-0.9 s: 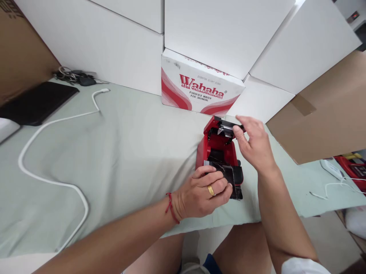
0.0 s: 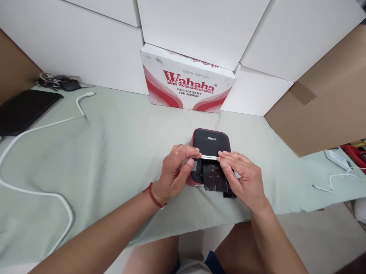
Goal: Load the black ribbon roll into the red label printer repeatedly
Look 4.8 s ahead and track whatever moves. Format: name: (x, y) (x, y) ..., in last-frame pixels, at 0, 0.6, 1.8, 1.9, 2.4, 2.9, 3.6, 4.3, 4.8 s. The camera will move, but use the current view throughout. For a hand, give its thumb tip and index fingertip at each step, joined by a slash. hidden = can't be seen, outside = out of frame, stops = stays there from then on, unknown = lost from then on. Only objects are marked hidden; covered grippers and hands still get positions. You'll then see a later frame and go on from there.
black ribbon roll with white core: (214, 177) (214, 177) (214, 177) (214, 177) (210, 164) (221, 174) (242, 193) stops
black ribbon roll with white core: (229, 193) (229, 193) (229, 193) (229, 193) (229, 193) (229, 193) (233, 187) (211, 160) (203, 164)
left hand: (191, 160)/(202, 157) (193, 162)/(189, 133) (196, 163)/(192, 131) (196, 163)/(192, 131) (196, 163)/(195, 133) (196, 163)/(195, 133) (195, 163)/(195, 133) (200, 184)/(206, 156) (205, 187)/(216, 188)
right hand: (223, 163)/(214, 161) (221, 188)/(209, 183) (219, 152)/(219, 165) (217, 152)/(217, 163) (212, 154)/(208, 150) unknown

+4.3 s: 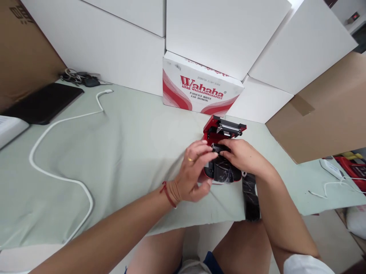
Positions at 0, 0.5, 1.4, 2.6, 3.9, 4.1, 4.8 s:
black ribbon roll with white core: (221, 158) (217, 160) (225, 169) (225, 169) (261, 170) (262, 177) (261, 187)
left hand: (210, 180)/(219, 154) (215, 183)/(225, 184) (206, 161)/(215, 156) (208, 160)/(198, 126) (201, 145)/(204, 139) (201, 145)/(204, 139) (202, 147)/(202, 142)
right hand: (222, 152)/(214, 147) (235, 127)/(229, 123) (231, 164)/(222, 157) (230, 187)/(220, 182) (267, 165)/(259, 157) (269, 171)/(264, 171) (250, 177)/(241, 172)

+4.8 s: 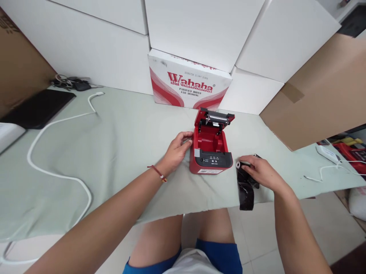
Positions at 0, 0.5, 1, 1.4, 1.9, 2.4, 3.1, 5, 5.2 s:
black ribbon roll with white core: (245, 177) (252, 173) (212, 151) (212, 151) (218, 163) (219, 161) (219, 161) (239, 171) (228, 175)
left hand: (193, 139)/(194, 135) (194, 139)/(193, 135) (190, 154)/(193, 134) (210, 178)/(217, 170) (205, 176)/(217, 171) (190, 149)/(199, 141) (197, 151)/(192, 133) (196, 154)/(196, 129) (196, 153)/(196, 129)
right hand: (243, 166)/(235, 162) (254, 170)/(241, 163) (211, 143)/(203, 143) (220, 119)/(212, 121) (228, 145)/(218, 145) (232, 145)/(219, 148) (225, 173)/(212, 165) (242, 162)/(241, 162) (252, 159)/(251, 158)

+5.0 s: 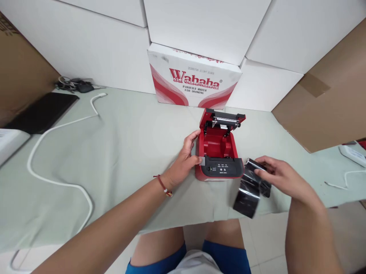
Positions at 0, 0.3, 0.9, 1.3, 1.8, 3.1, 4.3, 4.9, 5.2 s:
black ribbon roll with white core: (250, 181) (239, 187) stops
black ribbon roll with white core: (266, 186) (266, 175) (264, 172) (272, 172) (218, 152) (225, 167) (219, 167) stops
left hand: (201, 159)/(201, 131) (201, 159)/(201, 132) (200, 160)/(198, 133) (200, 160)/(199, 133) (200, 163)/(201, 133) (217, 180)/(224, 187) (202, 160)/(202, 137) (203, 160)/(197, 129) (202, 162)/(201, 133)
right hand: (253, 168)/(252, 167) (264, 164)/(263, 161) (268, 166)/(265, 159) (265, 172)/(249, 161) (222, 153)/(213, 153) (237, 142)/(228, 135) (237, 185)/(223, 169) (231, 194)/(222, 186) (227, 148)/(226, 160)

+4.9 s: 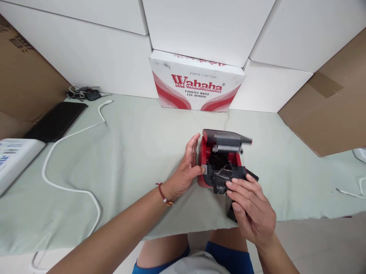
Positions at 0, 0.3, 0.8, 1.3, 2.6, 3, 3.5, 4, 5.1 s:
black ribbon roll with white core: (233, 211) (233, 211) (233, 211) (233, 211) (224, 167) (214, 165) (225, 180) stops
black ribbon roll with white core: (222, 177) (222, 177) (223, 161) (274, 190) (255, 210) stops
left hand: (206, 168)/(200, 135) (205, 169)/(203, 139) (206, 169)/(204, 139) (205, 168)/(205, 138) (206, 169)/(205, 139) (206, 166)/(205, 140) (213, 178)/(205, 143) (203, 175)/(205, 143) (206, 167)/(198, 133)
right hand: (234, 204)/(225, 196) (230, 157)/(229, 169) (225, 157)/(220, 154) (279, 181)/(274, 178) (223, 153)/(218, 153) (231, 189)/(220, 181) (271, 143)/(262, 130) (263, 156)/(248, 142) (239, 203)/(234, 188)

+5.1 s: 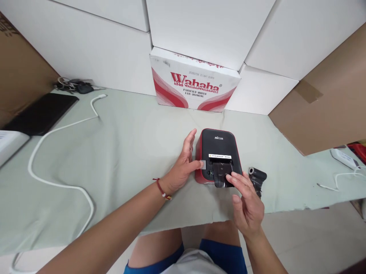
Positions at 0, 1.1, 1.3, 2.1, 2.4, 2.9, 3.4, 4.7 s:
black ribbon roll with white core: (222, 173) (221, 159) (251, 164) (230, 200) stops
black ribbon roll with white core: (257, 180) (257, 180) (257, 180) (255, 188) (253, 184) (222, 158) (214, 161) (220, 163)
left hand: (203, 163)/(196, 130) (205, 163)/(203, 135) (205, 163)/(203, 135) (205, 162)/(203, 135) (204, 162)/(203, 135) (205, 163)/(204, 135) (207, 163)/(203, 137) (199, 155)/(211, 154)
right hand: (234, 196)/(230, 181) (224, 153)/(219, 149) (258, 164)/(256, 154) (257, 183)/(253, 175) (259, 186)/(246, 173) (220, 152)/(211, 147) (234, 181)/(220, 178) (248, 161)/(231, 161)

